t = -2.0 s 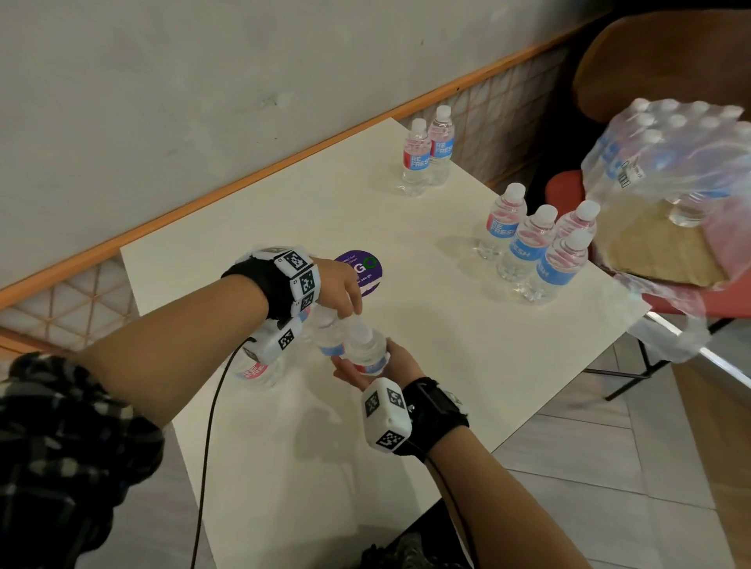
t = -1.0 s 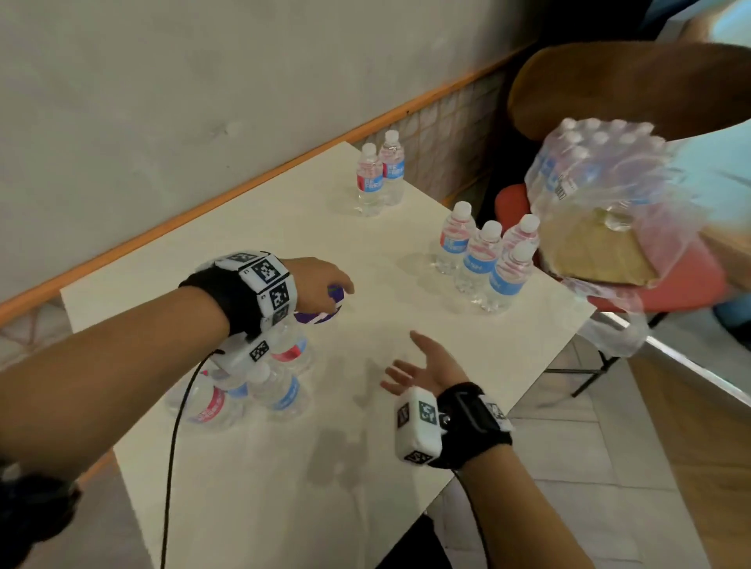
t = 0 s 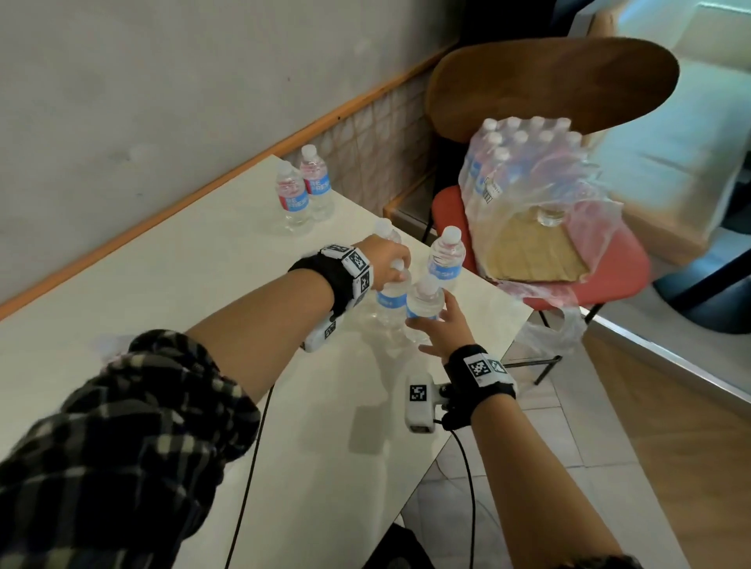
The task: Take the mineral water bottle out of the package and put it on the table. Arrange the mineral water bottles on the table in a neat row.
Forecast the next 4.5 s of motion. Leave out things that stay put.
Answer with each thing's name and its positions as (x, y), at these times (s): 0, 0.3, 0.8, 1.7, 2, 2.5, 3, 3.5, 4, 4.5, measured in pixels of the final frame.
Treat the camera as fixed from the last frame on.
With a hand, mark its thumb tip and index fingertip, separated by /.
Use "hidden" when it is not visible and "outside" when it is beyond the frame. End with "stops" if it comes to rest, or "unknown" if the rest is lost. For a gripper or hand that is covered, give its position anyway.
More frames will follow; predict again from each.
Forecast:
small clear water bottle: (393, 293) (309, 337) (232, 375) hidden hidden (230, 376) (230, 376) hidden hidden hidden
small clear water bottle: (424, 310) (330, 371) (208, 437) hidden hidden (187, 457) (187, 457) (187, 457) hidden hidden
small clear water bottle: (385, 235) (385, 235) (385, 235) (386, 260) (378, 269) (282, 342) (274, 359) (274, 376) hidden hidden
small clear water bottle: (445, 259) (445, 259) (445, 259) (445, 261) (414, 280) (276, 389) (265, 404) (241, 419) hidden hidden
left hand: (405, 277)/(402, 271) (298, 327)/(323, 319) (199, 374)/(242, 365) (400, 237)/(387, 189) (383, 258)/(383, 246) (260, 344)/(293, 331) (252, 353)/(281, 339) (262, 368)/(287, 369) (333, 314)/(338, 298) (388, 294)/(387, 269)
right hand: (407, 322)/(429, 290) (321, 388)/(339, 344) (210, 465)/(227, 402) (422, 273)/(467, 249) (392, 292)/(417, 267) (258, 417)/(274, 368) (280, 400)/(286, 415) (256, 408)/(252, 426) (417, 283)/(415, 280) (527, 196)/(530, 193)

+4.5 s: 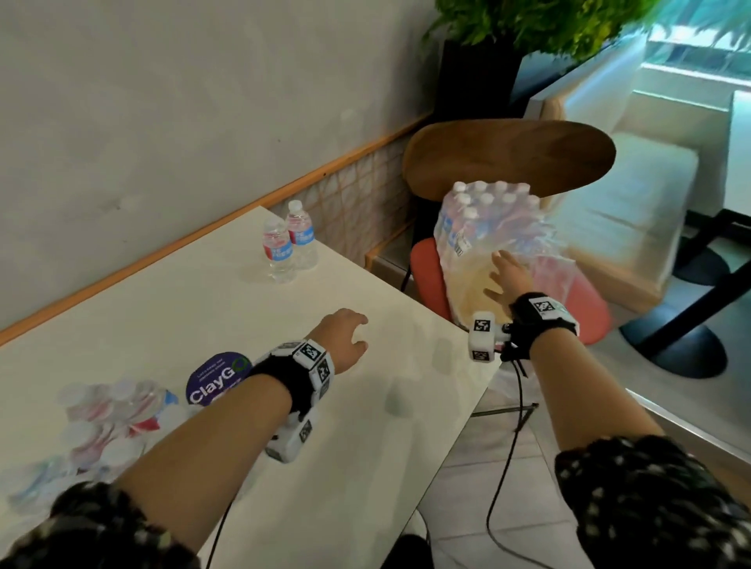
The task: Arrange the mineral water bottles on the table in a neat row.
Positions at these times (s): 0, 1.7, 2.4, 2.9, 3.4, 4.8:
small clear water bottle: hidden (485, 259) (486, 280) (482, 280) (478, 284) hidden
small clear water bottle: hidden hidden (528, 235) (521, 249) (495, 295) hidden
left hand: (365, 342)/(365, 318) (481, 279)/(475, 265) (497, 287)/(483, 280) (492, 285)/(478, 280) (480, 303)/(466, 279) (479, 287)/(480, 292)
right hand: (491, 253)/(494, 250) (489, 258)/(494, 257) (543, 274)/(538, 258) (538, 285)/(527, 267) (492, 293)/(496, 279) (490, 294)/(487, 289)

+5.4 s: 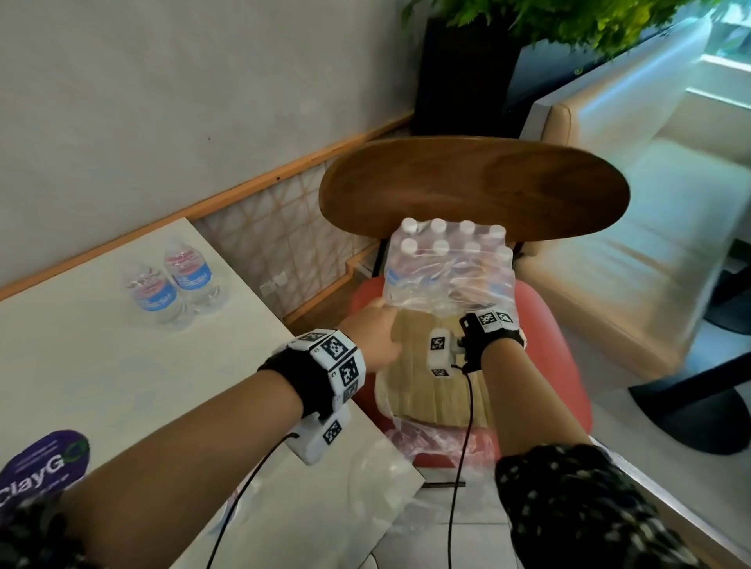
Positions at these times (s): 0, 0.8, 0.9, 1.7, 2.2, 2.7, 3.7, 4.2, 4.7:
small clear water bottle: hidden hidden hidden hidden hidden (180, 472) (132, 489) (60, 513) outside
small clear water bottle: hidden hidden hidden (221, 501) (221, 501) (221, 501) (129, 551) outside outside
small clear water bottle: hidden (406, 355) (406, 345) (391, 362) (329, 429) (269, 450) (178, 482) (65, 526) (43, 553)
small clear water bottle: hidden hidden hidden hidden (395, 438) (284, 504) outside outside outside
left hand: (399, 338)/(399, 306) (424, 336)/(414, 306) (424, 325)/(418, 301) (405, 357)/(398, 335) (340, 414)/(339, 387) (255, 427)/(262, 380) outside/(188, 445) outside/(73, 478) (11, 550)/(71, 498)
right hand: (458, 351)/(461, 311) (418, 325)/(419, 329) (427, 324)/(419, 321) (430, 330)/(435, 308) (393, 418)/(407, 408) (274, 508)/(308, 424) outside/(199, 458) outside/(107, 487) outside/(68, 519)

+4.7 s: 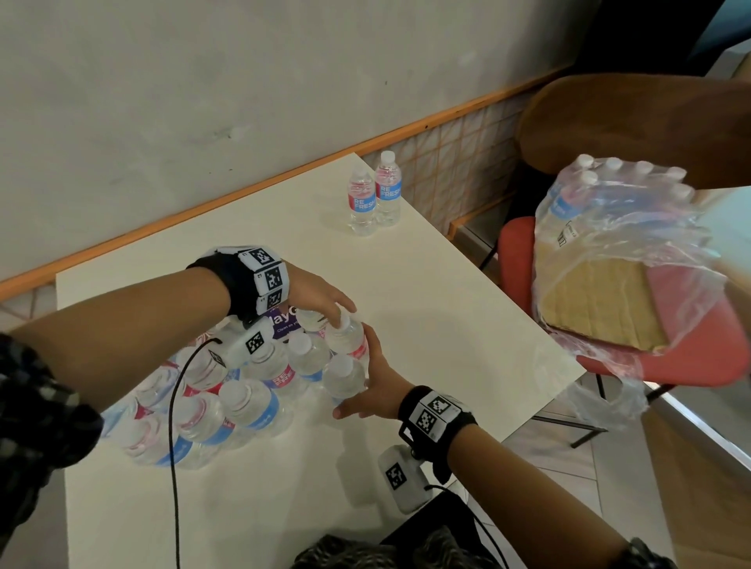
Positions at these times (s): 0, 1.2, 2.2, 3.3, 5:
small clear water bottle: (346, 336) (341, 337) (337, 350) hidden hidden
small clear water bottle: (344, 379) (305, 403) stops
left hand: (339, 323)/(354, 310) (305, 320)/(329, 310) (330, 352)/(352, 343) (607, 268)/(601, 232) (593, 225)/(599, 218)
right hand: (331, 410)/(355, 321) (347, 360)/(345, 374) (315, 403)/(320, 397) (604, 326)/(596, 318) unknown

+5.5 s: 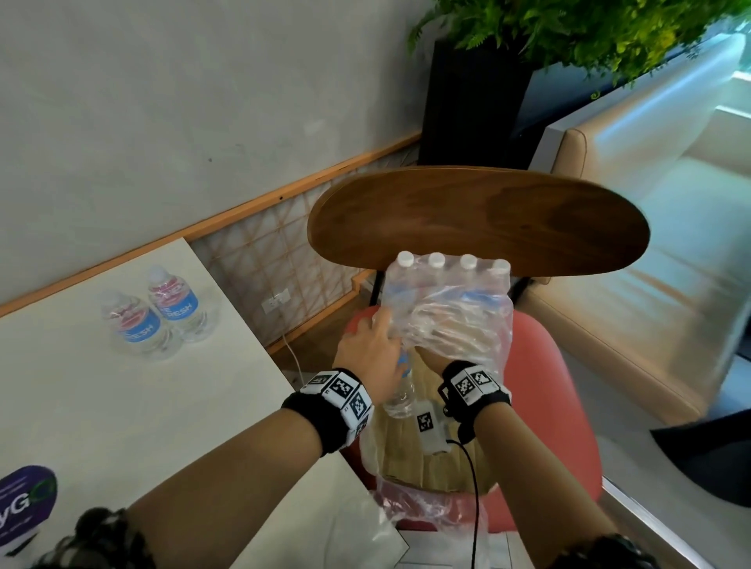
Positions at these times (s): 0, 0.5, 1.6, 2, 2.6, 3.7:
small clear water bottle: (398, 381) (378, 388) (391, 400) (376, 421) (162, 504) outside
small clear water bottle: (411, 335) (420, 374) (432, 402) (429, 421) outside outside
left hand: (404, 358)/(390, 346) (371, 358)/(372, 328) (418, 360)/(408, 359) (412, 413)/(394, 394) (168, 523)/(186, 473) (157, 560)/(189, 495)

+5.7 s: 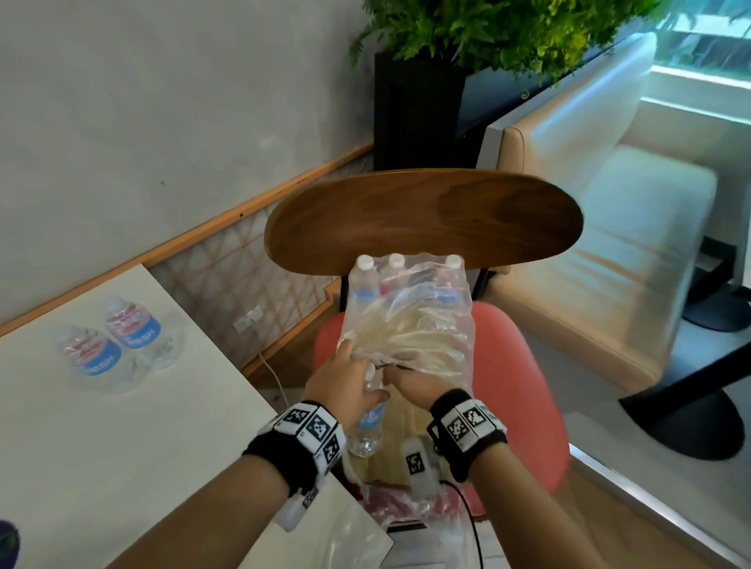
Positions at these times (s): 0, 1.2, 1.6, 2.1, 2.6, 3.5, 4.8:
small clear water bottle: (367, 417) (344, 429) (220, 552) outside outside outside outside
small clear water bottle: (395, 279) hidden outside outside outside outside outside
left hand: (389, 393)/(369, 379) (362, 439)/(340, 400) (282, 490)/(249, 456) outside outside outside outside
right hand: (387, 366)/(373, 367) (389, 383)/(405, 372) (332, 534)/(325, 507) outside outside outside outside

